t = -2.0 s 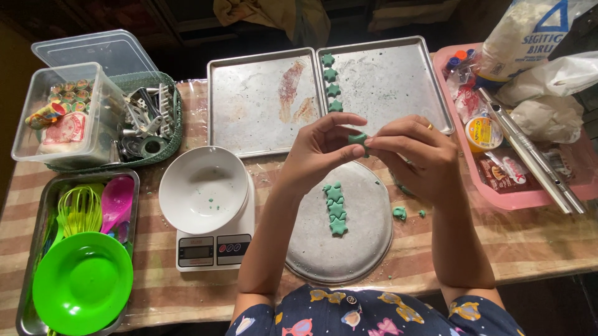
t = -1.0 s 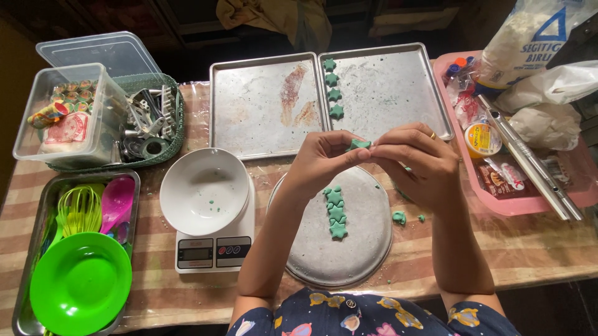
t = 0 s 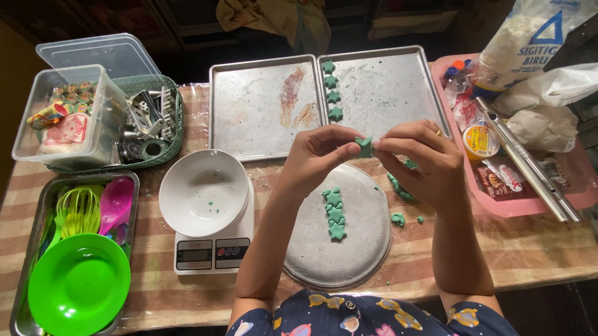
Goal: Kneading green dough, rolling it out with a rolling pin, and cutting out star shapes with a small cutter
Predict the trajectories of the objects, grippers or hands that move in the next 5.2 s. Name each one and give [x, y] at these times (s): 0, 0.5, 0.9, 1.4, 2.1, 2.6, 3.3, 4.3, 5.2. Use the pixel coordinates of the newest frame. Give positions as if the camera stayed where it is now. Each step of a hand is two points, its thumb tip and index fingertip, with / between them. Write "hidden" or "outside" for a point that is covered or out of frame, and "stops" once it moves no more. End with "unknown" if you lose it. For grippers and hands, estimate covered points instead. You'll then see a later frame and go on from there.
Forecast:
left hand: [365, 146]/[364, 134] [369, 146]/[369, 130] [369, 157]/[366, 141] [366, 146]/[360, 128] [371, 153]/[362, 135] [359, 143]/[358, 130] [368, 145]/[366, 131] [329, 124]/[330, 114] [332, 128]/[336, 118]
right hand: [378, 145]/[378, 150] [371, 146]/[373, 145] [371, 146]/[372, 153] [372, 145]/[374, 143] [372, 144]/[372, 147] [380, 145]/[381, 139] [365, 152]/[372, 132] [343, 128]/[346, 121] [338, 136]/[344, 124]

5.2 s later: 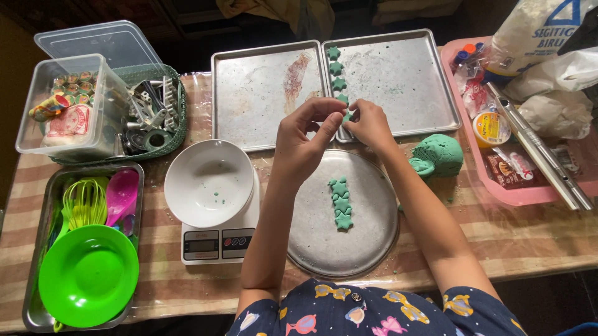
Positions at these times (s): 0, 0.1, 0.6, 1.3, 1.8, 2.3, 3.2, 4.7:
right hand: [345, 124]/[350, 112] [346, 124]/[351, 114] [345, 118]/[353, 113] [347, 105]/[346, 96] [347, 104]/[348, 96] [348, 104]/[346, 95] [346, 86]/[344, 77] [340, 72]/[340, 63]

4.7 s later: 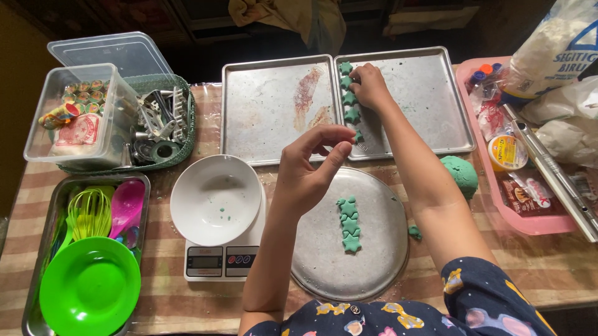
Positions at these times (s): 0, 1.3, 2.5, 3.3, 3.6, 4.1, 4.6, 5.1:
small green dough scrap: [351, 199] [351, 199] [351, 199] [351, 199] [351, 199] [352, 201] [352, 203] [367, 194]
right hand: [351, 86]/[351, 77] [365, 105]/[359, 95] [365, 129]/[361, 119] [360, 135]/[361, 126] [360, 133]/[360, 124] [357, 198]/[346, 189] [354, 210]/[349, 198] [370, 195]/[364, 190]

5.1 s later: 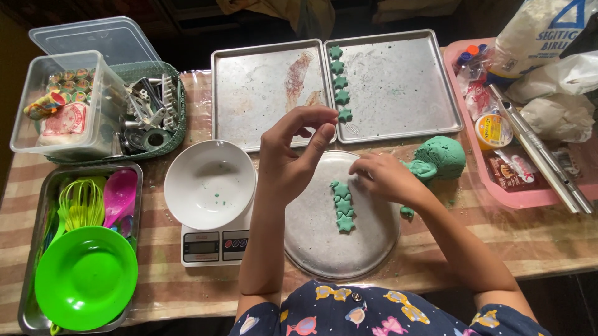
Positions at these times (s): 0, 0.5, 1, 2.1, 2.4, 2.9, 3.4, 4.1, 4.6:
green dough star: [341, 190] [341, 190] [341, 190] [347, 181] [372, 157] [394, 120] [373, 135] [370, 146] [374, 142]
strip of cut green dough: [345, 214] [345, 214] [345, 214] [338, 198] [357, 165] [352, 191] [367, 200] stops
small green dough scrap: [356, 175] [388, 158] [388, 158] [388, 158] [388, 158] [388, 158] [388, 158] [388, 158] hidden
left hand: [332, 124]/[337, 111] [333, 125]/[338, 112] [337, 127]/[342, 113] [342, 122]/[345, 110] [375, 178]/[383, 127] [363, 194]/[369, 176] [370, 149]/[371, 123] [371, 147]/[373, 138] [379, 154]/[376, 134]
right hand: [360, 179]/[354, 175] [337, 192]/[334, 184] [364, 176]/[358, 169] [347, 176]/[340, 170] [375, 153]/[369, 143] [404, 115]/[401, 103] [377, 149]/[377, 124] [377, 145]/[374, 142] [382, 146]/[379, 140]

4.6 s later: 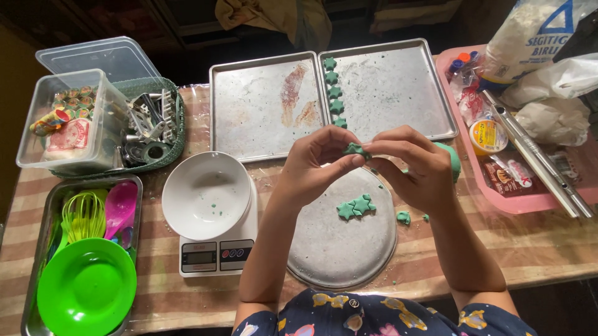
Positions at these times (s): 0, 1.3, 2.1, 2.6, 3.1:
green dough star: [356, 151] [355, 147] [359, 142] [358, 141] [356, 138]
left hand: [365, 162]/[363, 143] [365, 159]/[357, 136] [358, 156]/[353, 131] [369, 158]/[357, 121] [355, 144]/[352, 124]

